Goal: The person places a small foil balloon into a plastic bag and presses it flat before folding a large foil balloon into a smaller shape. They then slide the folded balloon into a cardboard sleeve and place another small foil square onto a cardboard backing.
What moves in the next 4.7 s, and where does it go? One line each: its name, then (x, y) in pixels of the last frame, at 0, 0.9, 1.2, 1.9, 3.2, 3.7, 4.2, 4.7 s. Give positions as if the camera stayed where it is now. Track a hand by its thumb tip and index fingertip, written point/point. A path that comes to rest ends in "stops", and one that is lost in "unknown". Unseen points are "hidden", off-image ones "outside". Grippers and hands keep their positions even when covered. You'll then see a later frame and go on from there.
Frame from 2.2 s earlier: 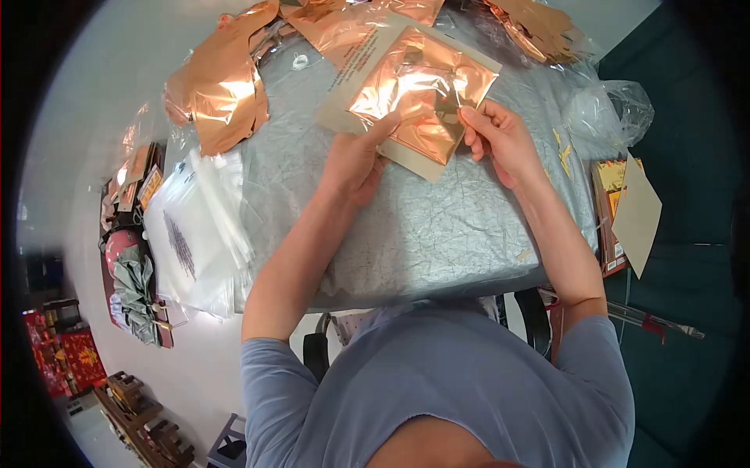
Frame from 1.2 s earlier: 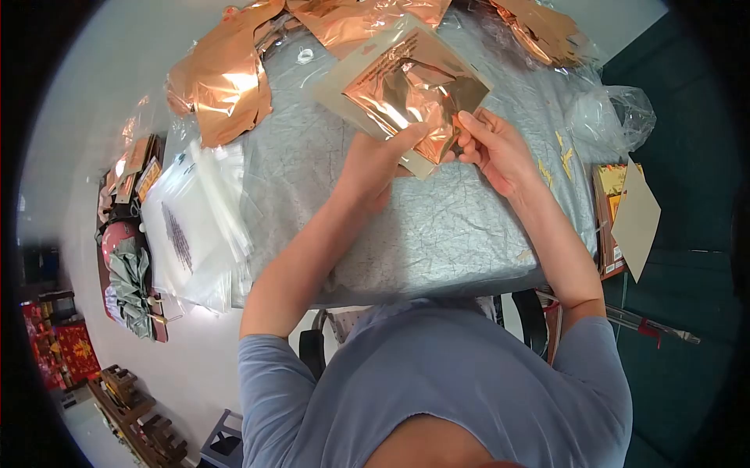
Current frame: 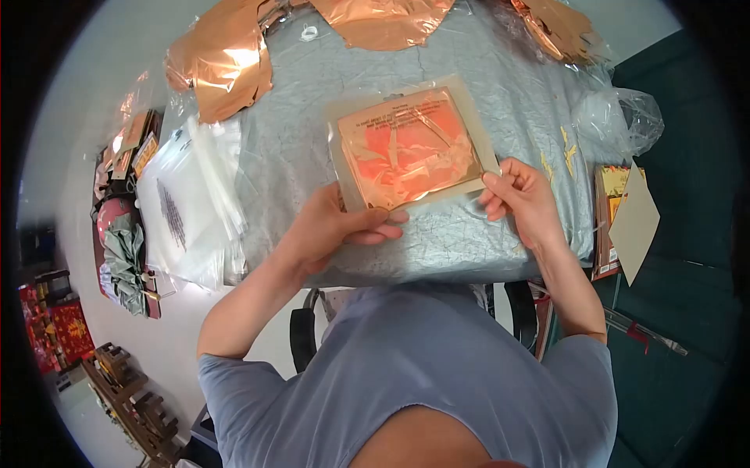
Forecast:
copper foil balloon on cardboard in a clear bag: (410, 150) (393, 184) (393, 184) (395, 183) (390, 177) (382, 144) stops
left hand: (385, 211)/(389, 200) (292, 161)/(281, 156) (346, 117)/(341, 115) (350, 120)/(345, 121) (410, 228)/(442, 199) (402, 198)/(425, 171) (398, 193)/(429, 165) (401, 196)/(425, 165)
right hand: (486, 171)/(490, 184) (491, 139)/(488, 142) (434, 99)/(440, 107) (435, 111)/(439, 113) (430, 287)/(412, 268) (431, 285)/(416, 269) (425, 256)/(414, 221) (428, 250)/(414, 219)

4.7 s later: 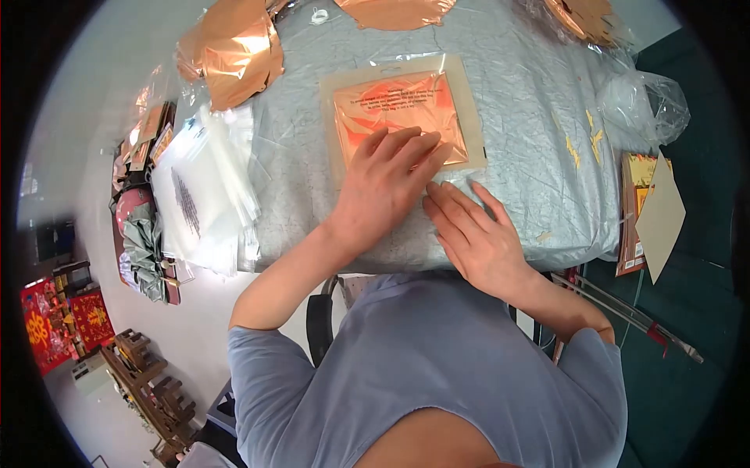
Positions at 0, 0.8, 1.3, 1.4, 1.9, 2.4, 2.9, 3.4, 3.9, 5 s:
copper foil balloon on cardboard in a clear bag: (400, 123) (406, 129) (409, 142) (408, 144) (409, 150) (410, 148) (412, 146) (414, 146) (410, 156) (425, 136)
left hand: (419, 179)/(444, 146) (389, 62)/(381, 69) (364, 78)/(362, 89) (366, 78)/(357, 91) (362, 83)/(365, 92) (373, 72)/(359, 90) (385, 61)/(383, 78) (380, 66)/(385, 73) (342, 125)/(363, 81) (443, 181)/(486, 146)
right hand: (447, 236)/(432, 203) (477, 230)/(451, 204) (506, 216)/(480, 201) stops

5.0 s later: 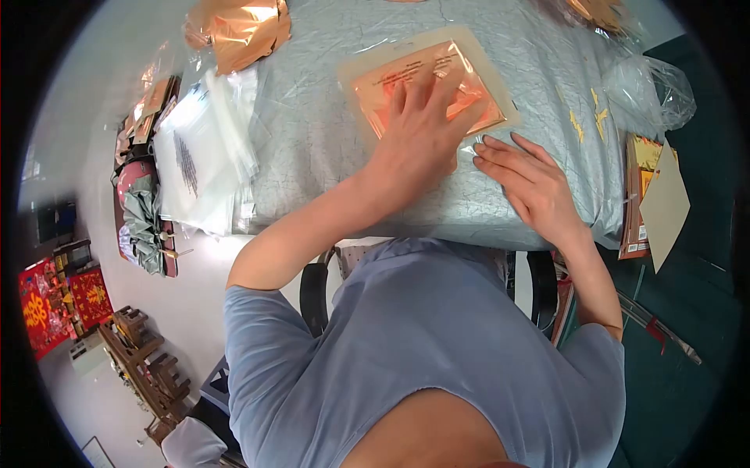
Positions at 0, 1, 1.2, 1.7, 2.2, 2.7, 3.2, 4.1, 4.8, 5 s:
copper foil balloon on cardboard in a clear bag: (427, 97) (447, 84) (447, 81) (447, 81) (447, 81) (446, 77) (442, 80) (437, 109) (433, 32) (436, 36)
left hand: (443, 142)/(487, 107) (457, 137)/(499, 109) (456, 134)/(496, 106) (461, 128)/(496, 106) (463, 131)/(495, 108) (466, 130)/(491, 102) (461, 131)/(494, 102) (446, 46)/(438, 41) (345, 10)/(362, 14) (350, 14)/(362, 20)
right hand: (504, 181)/(482, 162) (489, 182)/(469, 151) (489, 183)/(469, 151) (481, 13)/(473, 10) (442, 9)/(460, 20) (441, 13)/(448, 17) (442, 10)/(444, 8) (512, 151)/(510, 135) (484, 32)/(481, 40) (491, 35)/(480, 39)

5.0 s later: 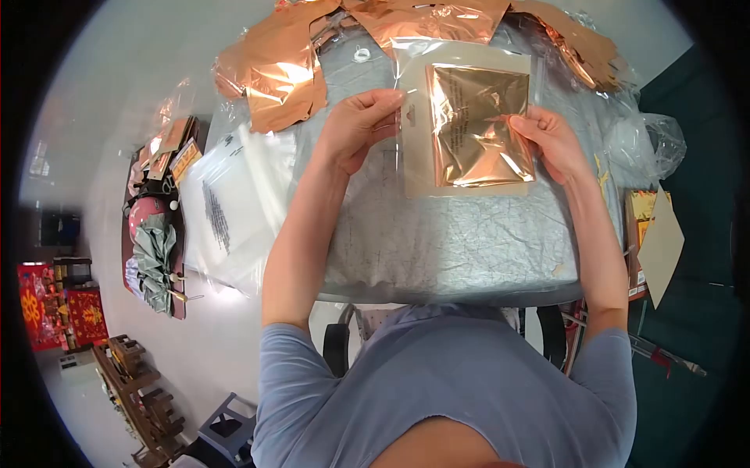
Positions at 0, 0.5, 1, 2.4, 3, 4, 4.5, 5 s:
copper foil balloon on cardboard in a clear bag: (469, 122) (472, 124) (464, 127) (475, 220) (477, 217) (466, 210) stops
left hand: (393, 94)/(403, 100) (399, 90)/(418, 87) (387, 94)/(413, 86) (504, 172)/(504, 164) (500, 173)/(501, 164) (458, 137)/(470, 131) (422, 134)/(433, 117) (420, 142)/(438, 124)
right hand: (513, 117)/(502, 120) (513, 115)/(493, 118) (510, 121)/(498, 128) (502, 158)/(498, 167) (501, 142)/(490, 144) (646, 137)/(641, 125) (646, 137)/(647, 131) (667, 140)/(668, 124)

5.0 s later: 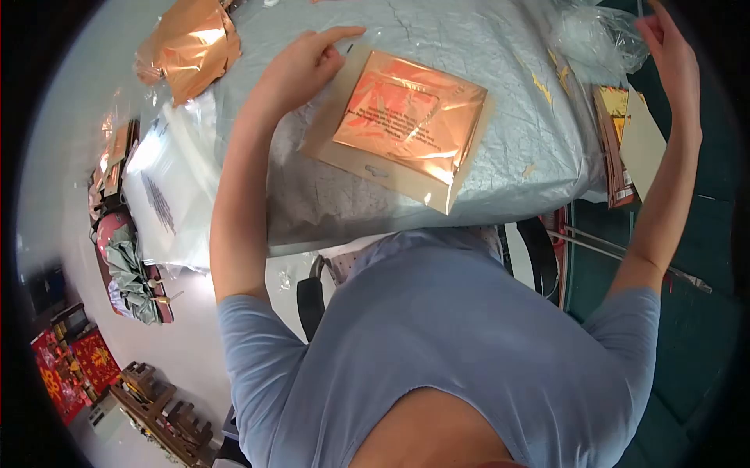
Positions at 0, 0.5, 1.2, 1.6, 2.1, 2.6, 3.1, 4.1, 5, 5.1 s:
copper foil balloon on cardboard in a clear bag: (405, 119) (407, 120) (404, 122) (402, 118) (400, 110) (366, 122) (341, 140) (370, 112) stops
left hand: (339, 58)/(357, 38) (354, 54)/(368, 44) (363, 48)/(365, 39) (361, 49)/(361, 32) (373, 39)/(383, 0) (381, 96)/(389, 63) (283, 136)/(265, 103) (423, 170)/(444, 121) (421, 172)/(449, 126) (419, 172)/(449, 128)
right hand: (630, 28)/(629, 12) outside (385, 24)/(376, 24) (384, 30)/(373, 18) (454, 16)/(449, 15) (451, 145)/(438, 139) (431, 51)/(420, 45) (480, 114)/(481, 103) (488, 149)/(491, 140) (489, 154)/(493, 146)

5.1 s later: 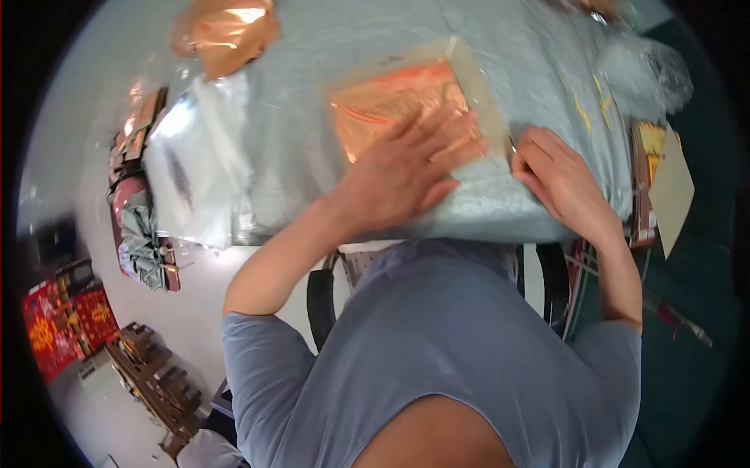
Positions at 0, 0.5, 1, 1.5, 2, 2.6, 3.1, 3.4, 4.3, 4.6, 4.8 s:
copper foil balloon on cardboard in a clear bag: (410, 117) (410, 117) (410, 117) (405, 129) (404, 130) (405, 132) (404, 132) (408, 132) (404, 123) (277, 167) (192, 221)
left hand: (450, 185)/(488, 145) (453, 178)/(484, 144) (411, 221)/(426, 169) (396, 218)/(396, 190) (381, 191)/(368, 194) (375, 189)/(365, 168) (356, 200)/(359, 182) (337, 206)/(310, 155) (353, 223)/(266, 162) (254, 274)/(244, 237) (203, 312)/(189, 288)
right hand: (523, 177)/(529, 169) (551, 396)/(553, 388) (564, 226)/(564, 226) (515, 194)/(496, 159) (487, 176)/(485, 137) (488, 155)/(485, 128) (512, 147)/(491, 123) (506, 152)/(502, 116) (465, 147)/(472, 97) (326, 163)/(318, 129) (188, 223)/(189, 195)

